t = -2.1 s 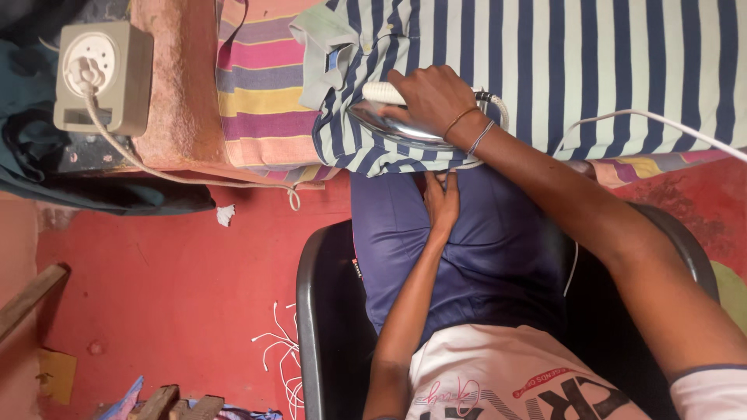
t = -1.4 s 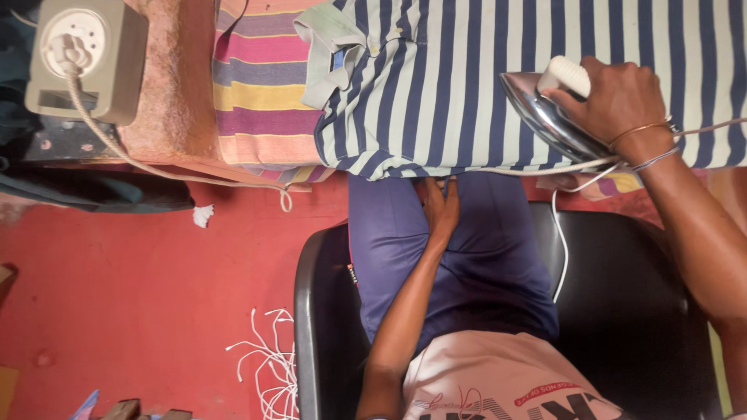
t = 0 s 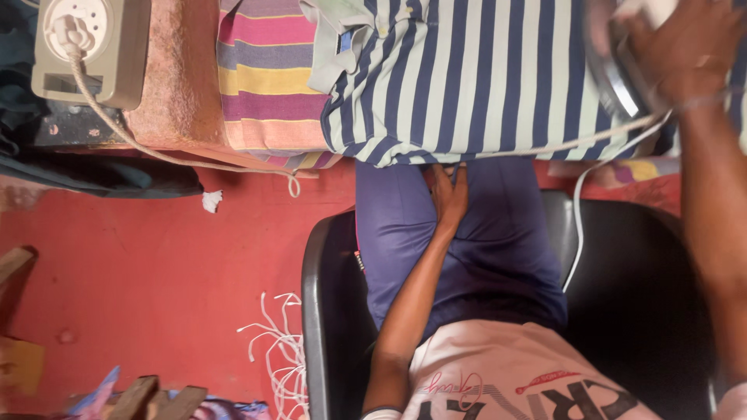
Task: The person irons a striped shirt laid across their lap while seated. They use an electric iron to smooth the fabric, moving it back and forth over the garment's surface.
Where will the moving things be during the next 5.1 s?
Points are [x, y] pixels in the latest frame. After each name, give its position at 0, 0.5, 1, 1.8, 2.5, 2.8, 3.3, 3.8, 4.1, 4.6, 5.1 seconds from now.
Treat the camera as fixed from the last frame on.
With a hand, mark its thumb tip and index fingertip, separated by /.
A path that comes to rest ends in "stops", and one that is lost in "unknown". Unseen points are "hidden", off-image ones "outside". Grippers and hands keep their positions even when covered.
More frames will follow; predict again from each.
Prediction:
steel electric iron with white handle: [630, 56] hidden hidden [618, 40] [611, 8] [594, 12] [577, 48] outside outside [534, 66] [447, 58]
left hand: [463, 164]/[444, 154] [454, 168]/[441, 158] [452, 166]/[436, 154] [452, 160]/[432, 142] [446, 165]/[436, 150] [442, 159]/[432, 148] [438, 168]/[419, 157] [476, 207]/[455, 188] [474, 201]/[452, 185] [443, 184]/[437, 185] [452, 176]/[446, 181]

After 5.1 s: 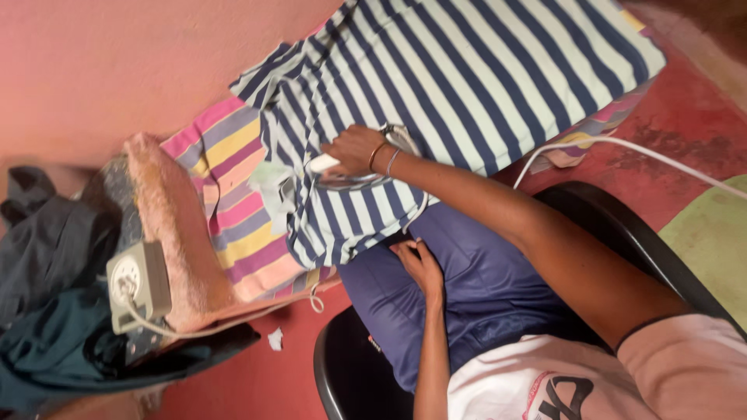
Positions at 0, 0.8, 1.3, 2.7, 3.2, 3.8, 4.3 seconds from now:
steel electric iron with white handle: [353, 170] [427, 127] [412, 96] [377, 92] [401, 127] [409, 125] [373, 107]
left hand: [417, 241]/[417, 247] [413, 238]/[406, 237] [413, 234]/[414, 234] [413, 229]/[413, 229] [416, 228]/[417, 228] [423, 221]/[422, 221] [425, 224]/[422, 223]
right hand: [324, 178]/[337, 153] [397, 120]/[420, 100] [384, 81]/[408, 67] [349, 79]/[368, 61] [373, 118]/[393, 100] [384, 116]/[408, 93] [346, 98]/[364, 78]

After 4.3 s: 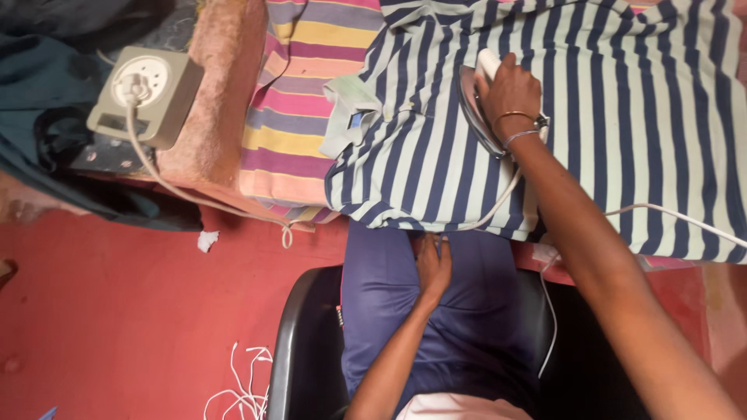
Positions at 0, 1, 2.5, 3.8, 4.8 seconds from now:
steel electric iron with white handle: [490, 105] [482, 144] [501, 168] [521, 94] [580, 108]
right hand: [476, 76]/[506, 73] [459, 127]/[493, 117] [484, 147]/[513, 138] [516, 69]/[547, 64] [581, 81]/[619, 81]

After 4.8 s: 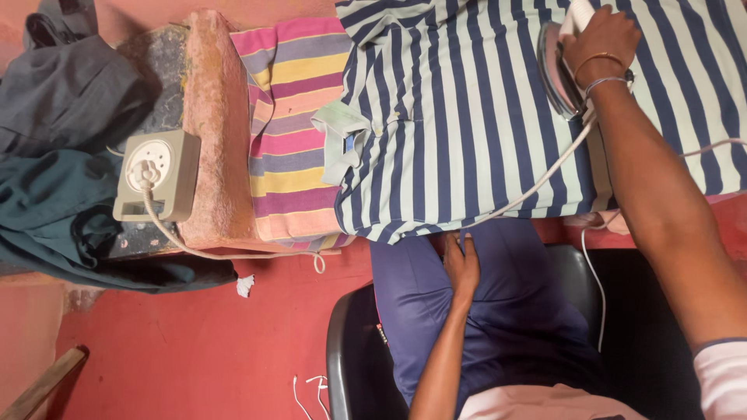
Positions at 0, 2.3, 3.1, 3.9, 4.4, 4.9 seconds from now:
steel electric iron with white handle: [570, 65] [622, 100] [453, 191] [516, 146] [473, 189] [447, 202]
right hand: [561, 39]/[601, 26] [621, 80]/[648, 82] [431, 185]/[444, 168] [503, 152]/[515, 117] [458, 200]/[461, 166] [427, 201]/[435, 177]

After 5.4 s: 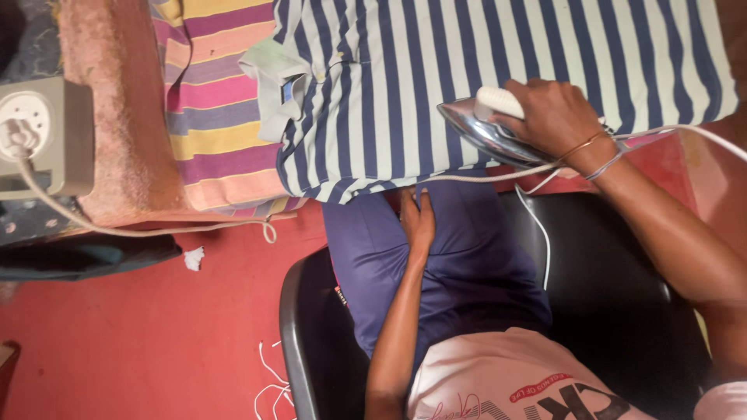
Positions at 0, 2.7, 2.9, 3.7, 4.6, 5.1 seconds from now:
steel electric iron with white handle: [500, 128] hidden [632, 65] [438, 134] [425, 114] [427, 115]
left hand: [423, 190]/[420, 190] [415, 204]/[414, 206] [415, 204]/[413, 204] [408, 195]/[403, 194] [422, 205]/[405, 199] [433, 236]/[425, 228]

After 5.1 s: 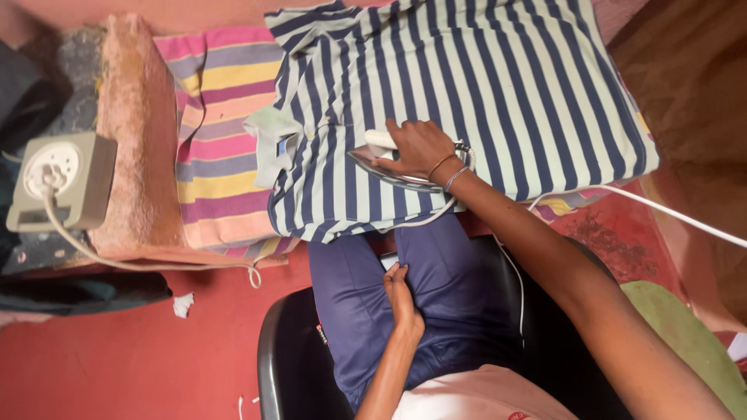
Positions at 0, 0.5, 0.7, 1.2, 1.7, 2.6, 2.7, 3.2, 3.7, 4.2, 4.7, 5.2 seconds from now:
steel electric iron with white handle: [399, 161] [389, 151] [390, 149] [388, 151] [390, 153] [380, 138] [380, 137] [379, 133] [378, 137] [380, 140] [386, 143] [387, 145]
left hand: [405, 271]/[399, 264] [408, 290]/[402, 283] [418, 286]/[426, 283] [408, 261]/[430, 269] [408, 258]/[430, 264] [404, 243]/[426, 246] [404, 242]/[426, 245] [403, 239]/[424, 242] [401, 240]/[422, 243] [402, 243]/[425, 245] [406, 243]/[429, 245] [409, 246]/[432, 249]
right hand: [372, 164]/[397, 135] [366, 153]/[394, 126] [366, 151]/[394, 121] [368, 152]/[393, 121] [369, 152]/[391, 124] [363, 136]/[379, 111] [363, 136]/[379, 110] [361, 134]/[376, 107] [361, 138]/[376, 109] [362, 139]/[379, 111] [365, 142]/[385, 113] [368, 144]/[391, 115]

